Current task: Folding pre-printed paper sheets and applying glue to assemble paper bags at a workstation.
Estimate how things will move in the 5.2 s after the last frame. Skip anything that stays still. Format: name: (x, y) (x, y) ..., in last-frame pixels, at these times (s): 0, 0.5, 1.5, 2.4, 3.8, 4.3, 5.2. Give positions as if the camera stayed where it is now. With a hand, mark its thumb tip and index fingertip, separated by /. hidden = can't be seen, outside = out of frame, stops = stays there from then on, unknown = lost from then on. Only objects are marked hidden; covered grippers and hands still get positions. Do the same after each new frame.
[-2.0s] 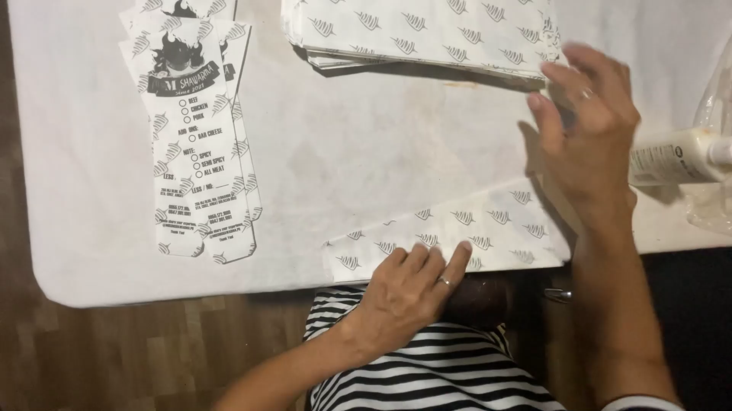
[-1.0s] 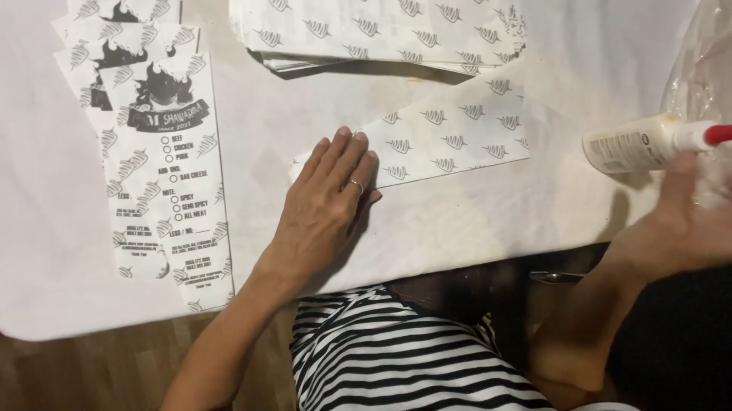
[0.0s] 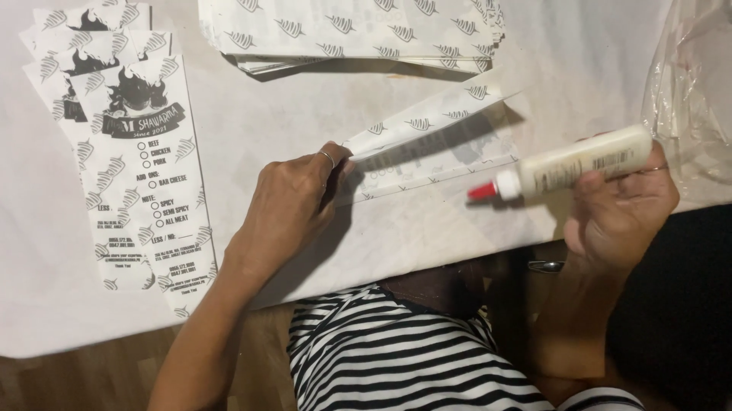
white glue bottle with red tip: (575, 166) (578, 158) (467, 175) (632, 136) (621, 135) stops
printed shawarma paper bag: (414, 151) (415, 147) (403, 145) (394, 155) stops
left hand: (352, 169)/(336, 169) (354, 170)/(339, 169) (337, 154)/(336, 166) (352, 198)/(351, 185) (336, 203)/(341, 198) (355, 222)/(355, 200) (382, 224)/(370, 193)
right hand: (588, 174)/(606, 151) (569, 154)/(617, 141) (477, 174)/(505, 155) (641, 176)/(630, 127) (478, 165)/(477, 165) (422, 230)/(414, 181) (469, 195)/(498, 142)

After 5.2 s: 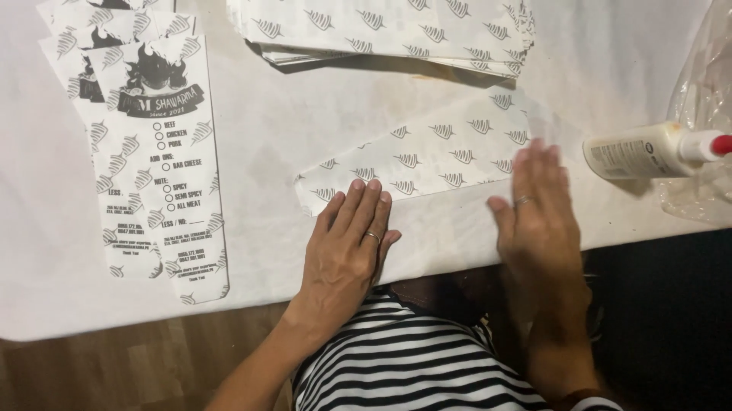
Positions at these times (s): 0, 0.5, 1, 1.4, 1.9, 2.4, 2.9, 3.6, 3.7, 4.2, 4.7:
white glue bottle with red tip: (643, 152) (643, 152) (643, 152) (643, 152) (643, 152) (643, 152) (650, 155) (585, 183) (580, 176) (597, 172) (632, 165)
printed shawarma paper bag: (421, 156) (418, 161) (418, 161) (421, 161) (420, 234) (147, 171) stops
printed shawarma paper bag: (383, 26) (383, 26) (383, 26) (383, 26) (381, 22) (423, 151) (431, 145) (435, 148) stops
left hand: (397, 227)/(387, 194) (384, 174)/(392, 150) (309, 210)/(299, 170) (448, 256)/(424, 163) (351, 277)/(351, 226) (171, 174)/(137, 157) (378, 188)/(376, 159) (360, 160)/(354, 157) stops
right hand: (487, 203)/(522, 151) (447, 150)/(469, 97) (481, 139)/(510, 89) (497, 121)/(519, 99) (447, 65)/(435, 38) (507, 181)/(520, 164) (605, 157)/(667, 137) (591, 189)/(622, 168) (589, 179)/(623, 163) (605, 161)/(639, 153) (639, 148)/(684, 145)

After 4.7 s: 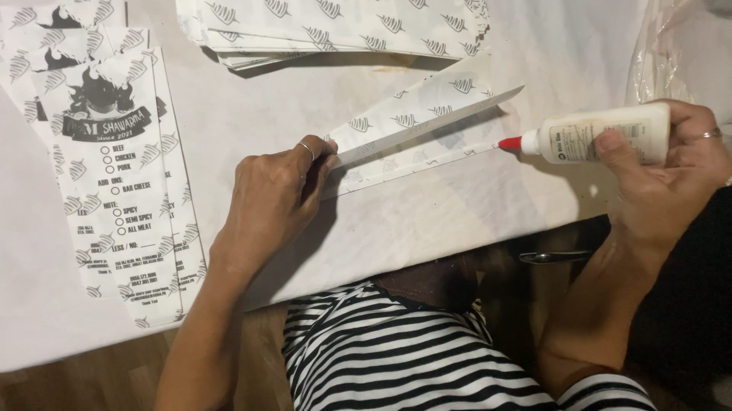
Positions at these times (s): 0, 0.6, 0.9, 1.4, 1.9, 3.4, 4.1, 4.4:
white glue bottle with red tip: (595, 137) (433, 164) (356, 182) (620, 108) (624, 104) (624, 132) stops
printed shawarma paper bag: (400, 135) (383, 130) (385, 123) (383, 143) (400, 136) (399, 150) (392, 155) (385, 167)
left hand: (333, 158)/(323, 157) (316, 145)/(317, 160) (311, 143)/(315, 156) (345, 208)/(344, 186) (341, 205)/(361, 181) (336, 224)/(350, 187) (417, 255)/(391, 182) (419, 279)/(388, 195)
right hand: (600, 120)/(641, 113) (433, 165)/(456, 143) (355, 188)/(369, 158) (644, 133)/(621, 86) (586, 111)/(663, 100) (483, 212)/(505, 172) (400, 191)/(409, 113) (478, 101)/(518, 77)

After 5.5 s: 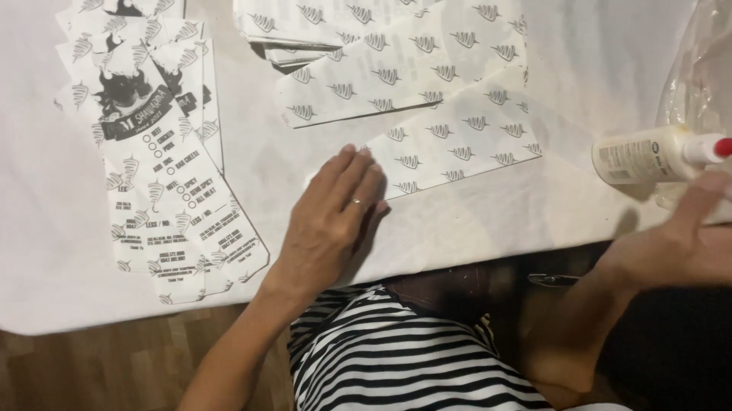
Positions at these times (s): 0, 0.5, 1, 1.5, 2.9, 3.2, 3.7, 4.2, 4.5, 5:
white glue bottle with red tip: (650, 156) (672, 180) (621, 178) (584, 174) (474, 177) (404, 191) (643, 144) (648, 136) (651, 139) (653, 147)
left hand: (382, 195)/(379, 175) (383, 188)/(380, 179) (367, 167)/(363, 169) (367, 166)/(364, 166) (360, 155)/(361, 170) (354, 152)/(354, 171) (383, 202)/(373, 187) (387, 225)/(391, 194) (390, 225)/(395, 191) (389, 238)/(395, 193)

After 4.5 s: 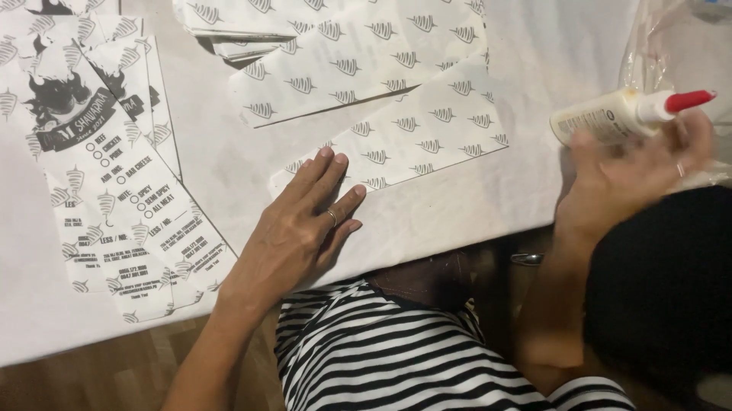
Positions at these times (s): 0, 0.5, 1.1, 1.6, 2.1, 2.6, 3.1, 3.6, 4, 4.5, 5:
white glue bottle with red tip: (609, 119) (610, 127) (610, 127) (610, 127) (609, 124) (599, 163) (558, 164) (555, 171) (610, 163) (529, 165) (390, 192)
printed shawarma paper bag: (398, 139) (388, 145) (347, 219) (127, 163) (134, 169) stops
printed shawarma paper bag: (364, 63) (364, 63) (373, 58) (394, 146) (402, 147) (398, 142) (401, 146) (406, 145) (404, 146) (402, 142) (399, 128)
left hand: (360, 222)/(364, 187) (361, 236)/(364, 189) (279, 285)/(279, 263) (125, 208)/(99, 216) (363, 200)/(363, 175) (351, 181)/(346, 192) (352, 164)/(343, 168) (353, 160)/(341, 162) (353, 159)/(339, 165) (353, 153)/(341, 163) (341, 144)/(332, 156)
right hand: (581, 141)/(681, 125) (465, 192)/(489, 142) (477, 70)/(496, 52) (505, 148)/(513, 138) (570, 142)/(632, 121) (628, 185)/(645, 149) (590, 168)/(598, 154) (563, 161)/(594, 154) (621, 148)/(659, 150) (537, 158)/(558, 149) (392, 194)/(406, 169)

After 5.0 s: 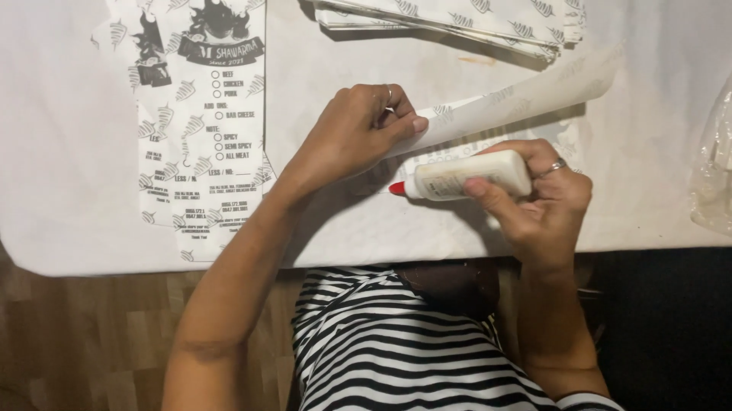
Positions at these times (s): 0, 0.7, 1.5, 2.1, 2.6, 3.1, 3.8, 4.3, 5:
white glue bottle with red tip: (467, 178) (693, 168) (705, 159) (720, 160) (720, 160) (720, 160) (573, 64) (543, 74) (522, 69)
printed shawarma paper bag: (475, 120) (466, 136) (470, 133) (467, 140) (482, 202) (232, 103) (296, 85) stops
printed shawarma paper bag: (440, 16) (440, 16) (440, 16) (440, 16) (474, 130) (492, 129) (412, 68) (384, 52) (374, 63)
left hand: (421, 124)/(407, 135) (433, 210)/(437, 178) (445, 231)/(465, 177) (385, 246)/(388, 177) (459, 258)/(465, 192) (191, 157)/(162, 131) (402, 110)/(408, 64) (390, 95)/(403, 67) (390, 73)/(377, 71)
right hand: (465, 181)/(486, 159) (651, 187)/(711, 146) (652, 167)/outside (533, 214)/(581, 152) (578, 169)/(610, 128) (616, 133)/(635, 125) (553, 70)/(587, 55) (547, 83)/(564, 61) (529, 69)/(548, 65)

